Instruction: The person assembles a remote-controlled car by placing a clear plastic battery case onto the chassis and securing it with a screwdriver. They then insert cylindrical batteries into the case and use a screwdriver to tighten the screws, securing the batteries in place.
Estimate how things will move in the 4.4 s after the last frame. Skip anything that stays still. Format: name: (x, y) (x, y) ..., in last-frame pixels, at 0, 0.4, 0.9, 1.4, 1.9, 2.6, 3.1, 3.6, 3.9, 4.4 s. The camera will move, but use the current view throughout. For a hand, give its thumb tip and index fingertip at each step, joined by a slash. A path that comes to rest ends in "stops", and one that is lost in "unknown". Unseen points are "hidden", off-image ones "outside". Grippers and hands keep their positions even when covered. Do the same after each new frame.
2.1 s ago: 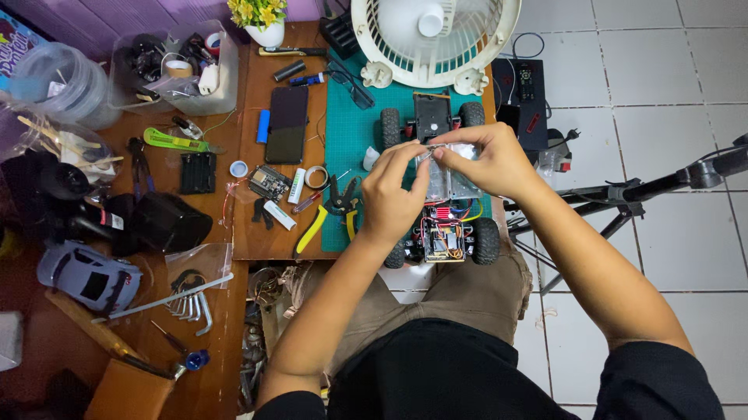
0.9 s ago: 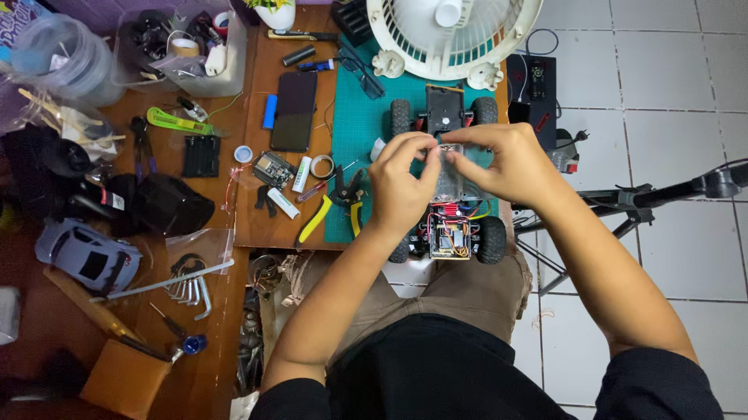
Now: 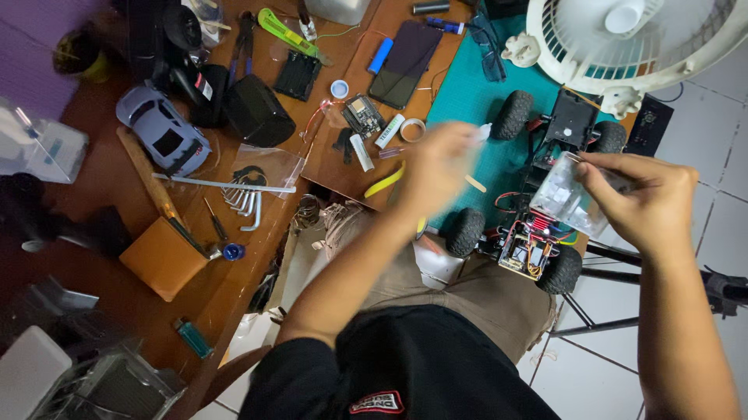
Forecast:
clear plastic battery case: (573, 196) (565, 195) (560, 200) (561, 207) (564, 207) (558, 209) stops
white cylindrical battery: (361, 153) (358, 143) (363, 142) (553, 207) (555, 213) (559, 202) (558, 206) (551, 206) stops
left hand: (475, 144)/(477, 131) (373, 149)/(350, 137) (364, 148)/(355, 117) (539, 217)/(547, 206) (540, 246)/(561, 215) (542, 234)/(558, 204) (541, 236)/(555, 206) (534, 229)/(545, 192) (532, 232)/(543, 199) (524, 226)/(546, 195)
right hand: (579, 165)/(586, 160) (578, 167)/(580, 158) (573, 170)/(578, 159) (569, 181)/(572, 168) (574, 179)/(574, 167) (574, 181)/(569, 171) (574, 186)/(567, 174) (574, 198)/(570, 178) (568, 202)/(570, 178) (567, 204)/(566, 177)

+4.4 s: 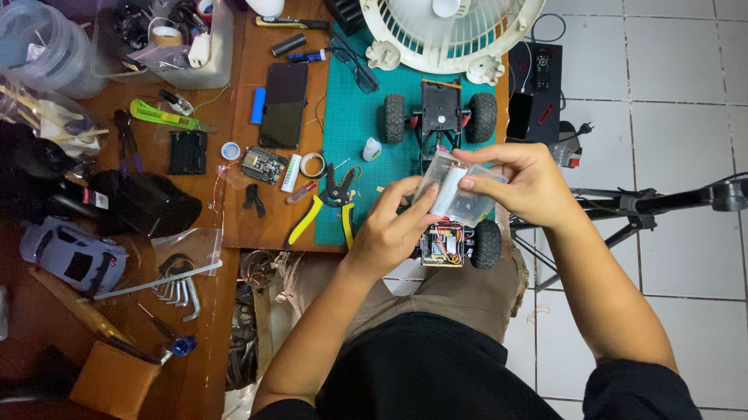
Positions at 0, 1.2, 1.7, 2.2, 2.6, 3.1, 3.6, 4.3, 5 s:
clear plastic battery case: (458, 191) (462, 175) (459, 171) (479, 162) (474, 172) stops
white cylindrical battery: (448, 191) (450, 171) (449, 171) (468, 168) (464, 177) (460, 181) (458, 181) (455, 189) (455, 193)
white cylindrical battery: (292, 173) (292, 173) (292, 173) (292, 173) (296, 166) (298, 158) (419, 180) (435, 182) (449, 182)
left hand: (436, 219)/(437, 187) (437, 193)/(422, 152) (444, 195)/(423, 146) (376, 189)/(349, 164) (302, 174)/(284, 174) (302, 172)/(299, 170) (421, 195)/(417, 169) (443, 191)/(434, 166) (452, 193)/(459, 164)
right hand: (467, 184)/(458, 159) (457, 167)/(458, 144) (460, 161)/(457, 141) (479, 137)/(481, 135) (472, 144)/(475, 139) (464, 149)/(468, 146) (460, 152)/(465, 148) (456, 156)/(459, 151) (454, 159)/(458, 153)

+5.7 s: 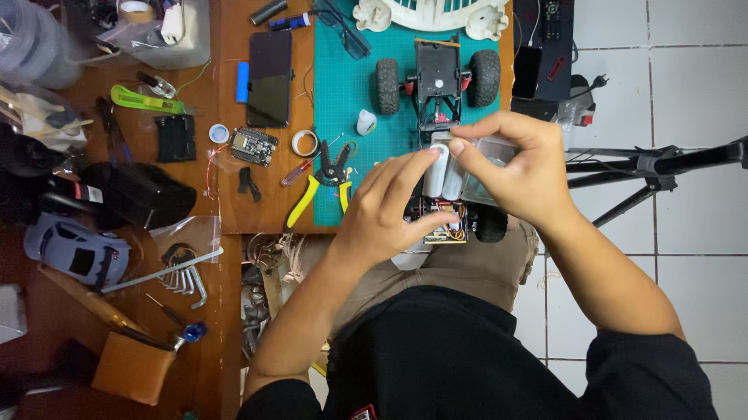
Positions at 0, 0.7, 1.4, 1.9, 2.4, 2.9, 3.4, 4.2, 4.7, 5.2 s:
clear plastic battery case: (470, 167) (469, 176) (455, 173) (456, 171) (469, 174) (468, 161) (467, 154) (471, 153) (473, 151) (476, 147)
white cylindrical battery: (453, 175) (453, 185) hidden hidden (457, 183) (452, 165) (453, 159) (458, 156) (463, 155) (466, 151)
white cylindrical battery: (435, 171) (434, 183) (439, 183) (440, 179) (439, 176) (433, 162) (434, 156) (422, 147) (393, 157) (365, 176)
left hand: (454, 215)/(432, 155) (437, 203)/(428, 168) (439, 198)/(433, 166) (439, 197)/(434, 161) (441, 204)/(433, 153) (445, 196)/(426, 127) (448, 191)/(426, 119) (417, 145)/(399, 127) (382, 156)/(363, 136) (356, 163)/(353, 139)
right hand: (456, 147)/(459, 137) (453, 162)/(455, 145) (455, 154)/(459, 144) (456, 152)/(460, 141) (461, 151)/(458, 137) (456, 141)/(446, 121) (452, 137)/(442, 118) (459, 133)/(448, 115) (465, 133)/(454, 116) (472, 127)/(460, 113)

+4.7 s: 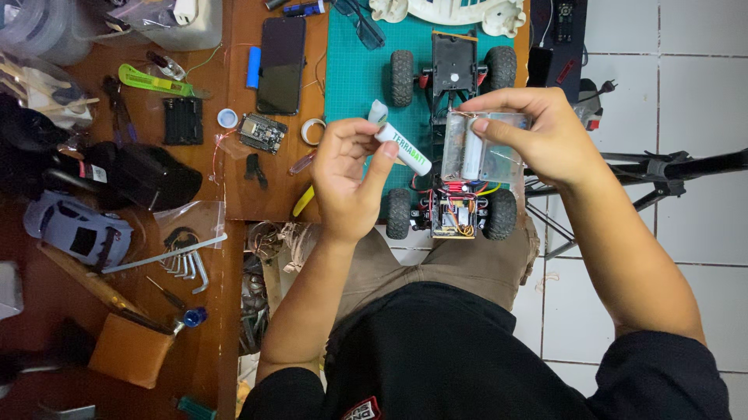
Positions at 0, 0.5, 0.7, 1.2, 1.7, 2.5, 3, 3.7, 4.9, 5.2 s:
clear plastic battery case: (483, 147) (486, 143) (485, 144) (485, 144) (482, 148) (485, 157) (475, 167) (476, 164) (547, 88) (543, 81)
white cylindrical battery: (472, 150) (475, 147) (475, 147) (474, 147) (472, 150) (468, 160) (457, 176) (458, 174) (535, 82) (531, 73)
white cylindrical battery: (403, 149) (374, 168) (370, 170) (379, 173) (408, 160) (451, 153) (444, 168) (441, 166) (513, 89) (512, 78)
left hand: (393, 148)/(375, 127) (366, 154)/(364, 130) (368, 155)/(375, 137) (379, 160)/(382, 141) (407, 152)/(397, 132) (459, 153)/(451, 134) (446, 154)/(441, 136) (449, 158)/(438, 127) (366, 144)/(358, 126) (344, 188)/(344, 180)
right hand: (476, 129)/(465, 111) (482, 124)/(470, 109) (482, 123)/(471, 106) (482, 119)/(471, 105) (478, 125)/(470, 108) (475, 139)/(468, 114) (461, 154)/(459, 133) (464, 154)/(479, 114) (517, 107)/(518, 77) (527, 95)/(520, 63)

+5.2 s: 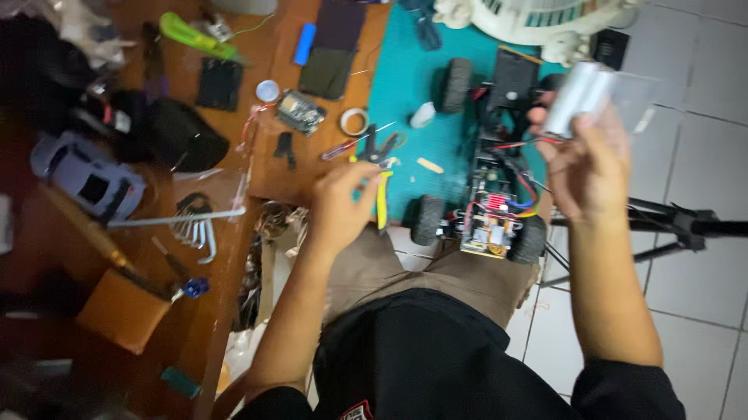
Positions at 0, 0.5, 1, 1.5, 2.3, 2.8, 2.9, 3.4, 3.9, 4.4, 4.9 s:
clear plastic battery case: (601, 107) (581, 125) (584, 128) (578, 136) (554, 150) (547, 154) (545, 153) (549, 151) (545, 151) (542, 151) (534, 154)
white cylindrical battery: (590, 98) (570, 120) (573, 121) (574, 128) (548, 144) (540, 149) (538, 149) (543, 146) (539, 144) (536, 146) (529, 149)
white cylindrical battery: (569, 99) (547, 116) (550, 117) (551, 123) (526, 139) (520, 144) (518, 144) (521, 143) (517, 143) (515, 144) (509, 146)
long screwdriver with blue handle: hidden hidden (436, 156) (437, 164) (416, 169) (437, 165) (437, 163) (440, 164) (446, 165) stops
left hand: (377, 177)/(377, 168) (454, 157)/(455, 146) (421, 160)/(416, 151) (426, 169)/(420, 159) (380, 177)/(366, 180) (418, 177)/(399, 176) (419, 177)/(397, 174) (424, 179)/(405, 172) (433, 183)/(417, 165) (434, 191)/(419, 170) (438, 188)/(421, 166)
right hand: (584, 118)/(579, 86) (561, 135)/(563, 93) (563, 133)/(565, 94) (549, 141)/(566, 102) (522, 156)/(531, 120) (514, 160)/(525, 123) (513, 160)/(524, 124) (526, 151)/(521, 125) (523, 151)/(519, 125) (519, 153)/(516, 127) (511, 155)/(511, 133)

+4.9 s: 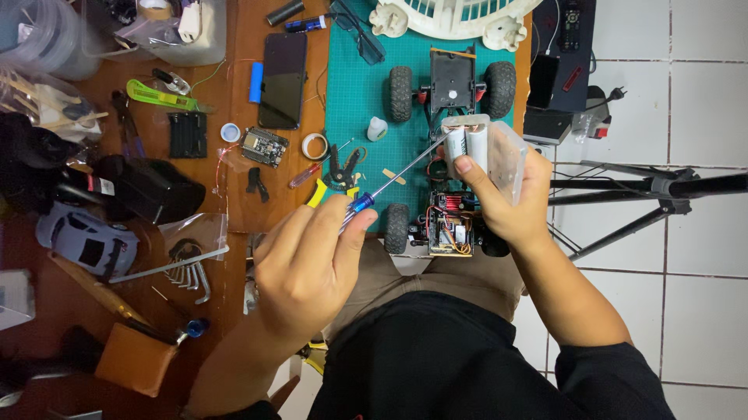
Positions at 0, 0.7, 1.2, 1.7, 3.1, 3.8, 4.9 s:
clear plastic battery case: (483, 154) (481, 155) (481, 156) (480, 156) (481, 159) (475, 161) (509, 156)
white cylindrical battery: (477, 149) (475, 151) (477, 151) (475, 151) (477, 156) (476, 160) (497, 149)
white cylindrical battery: (456, 149) (454, 149) (456, 150) (454, 151) (456, 154) (455, 155) (476, 156)
long screwdriver with blue handle: (375, 194) (375, 193) (374, 193) (373, 196) (373, 196) (401, 212) (367, 131)
left hand: (371, 213)/(345, 197) (369, 214)/(344, 199) (368, 213)/(343, 198) (365, 217)/(340, 202) (364, 217)/(343, 205) (405, 239)/(374, 224) (343, 155)/(346, 161)
right hand: (458, 159)/(457, 134) (457, 160)/(458, 136) (457, 161)/(458, 135) (459, 160)/(460, 134) (460, 163)/(459, 137) (460, 163)/(466, 133) (482, 163)/(477, 132)

